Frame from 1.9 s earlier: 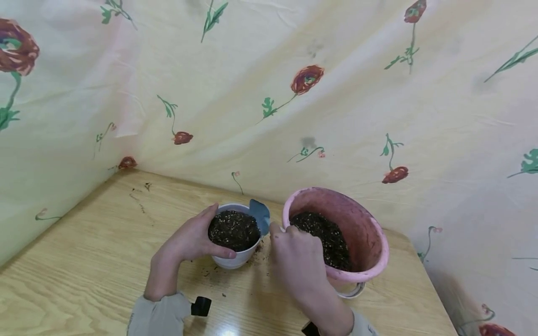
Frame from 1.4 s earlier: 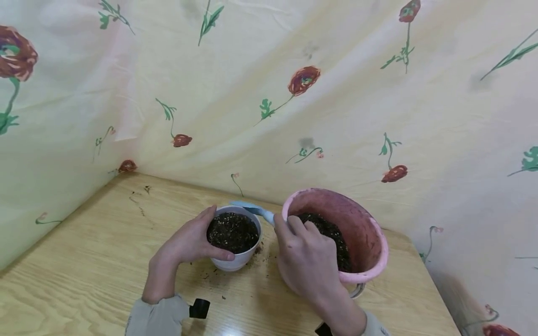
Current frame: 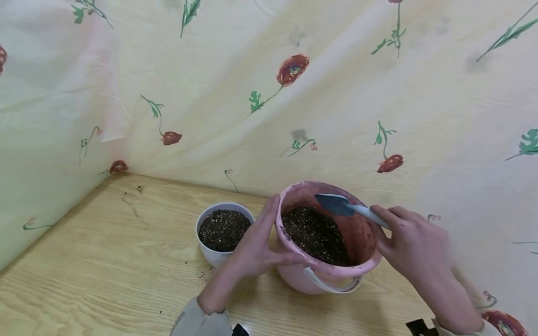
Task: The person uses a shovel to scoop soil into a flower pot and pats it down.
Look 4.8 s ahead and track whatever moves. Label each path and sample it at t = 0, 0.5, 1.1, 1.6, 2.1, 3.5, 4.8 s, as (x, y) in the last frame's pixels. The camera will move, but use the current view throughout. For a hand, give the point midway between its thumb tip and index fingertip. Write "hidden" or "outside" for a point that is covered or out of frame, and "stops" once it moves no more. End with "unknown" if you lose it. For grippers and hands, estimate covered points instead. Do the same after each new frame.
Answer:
light blue garden shovel: (360, 209) (346, 214) (336, 224) (337, 238) (336, 238) (332, 230) (355, 244)
scoop of dark potting soil: hidden hidden hidden (304, 234) (301, 232) (300, 223) (325, 226)
right hand: (382, 217) (362, 218) (357, 231) (367, 244) (357, 241) (351, 229) (382, 248)

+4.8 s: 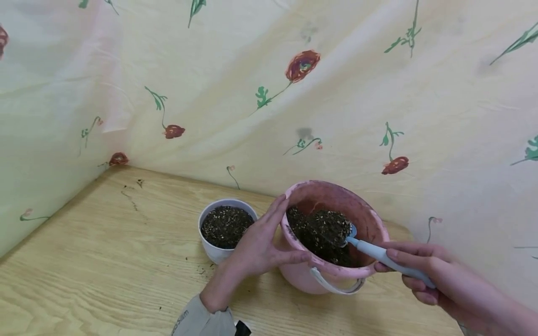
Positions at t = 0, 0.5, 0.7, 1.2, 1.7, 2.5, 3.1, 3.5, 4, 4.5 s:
light blue garden shovel: (361, 245) (356, 250) (353, 255) (351, 258) (344, 255) (293, 239) (244, 244) (235, 246) (229, 245) (231, 242)
scoop of dark potting soil: (331, 227) (333, 223) (330, 223) (328, 224) (322, 222) (274, 209) (231, 218) (231, 221) (232, 222) (236, 222)
right hand: (389, 251) (387, 265) (381, 272) (377, 278) (371, 275) (315, 252) (261, 252) (251, 255) stops

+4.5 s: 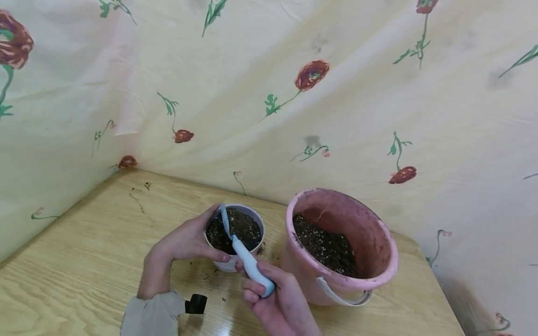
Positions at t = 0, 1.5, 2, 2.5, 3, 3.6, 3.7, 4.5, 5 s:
light blue garden shovel: (238, 246) (259, 244) (250, 246) (241, 250) (254, 245) (260, 249) (262, 251) (254, 245) (248, 237)
right hand: (256, 258) (271, 250) (261, 253) (256, 256) (267, 252) (276, 258) (281, 259) (271, 246) (258, 241)

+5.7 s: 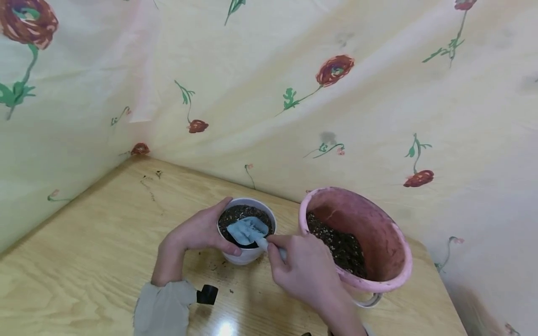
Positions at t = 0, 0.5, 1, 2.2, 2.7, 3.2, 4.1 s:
light blue garden shovel: (261, 242) (271, 247) (315, 235) (379, 237) (366, 233) (358, 234) (354, 236)
left hand: (246, 222) (247, 222) (255, 215) (320, 230) unknown
right hand: (276, 245) (289, 255) (336, 242) (416, 239) (397, 235) (386, 236) (375, 238)

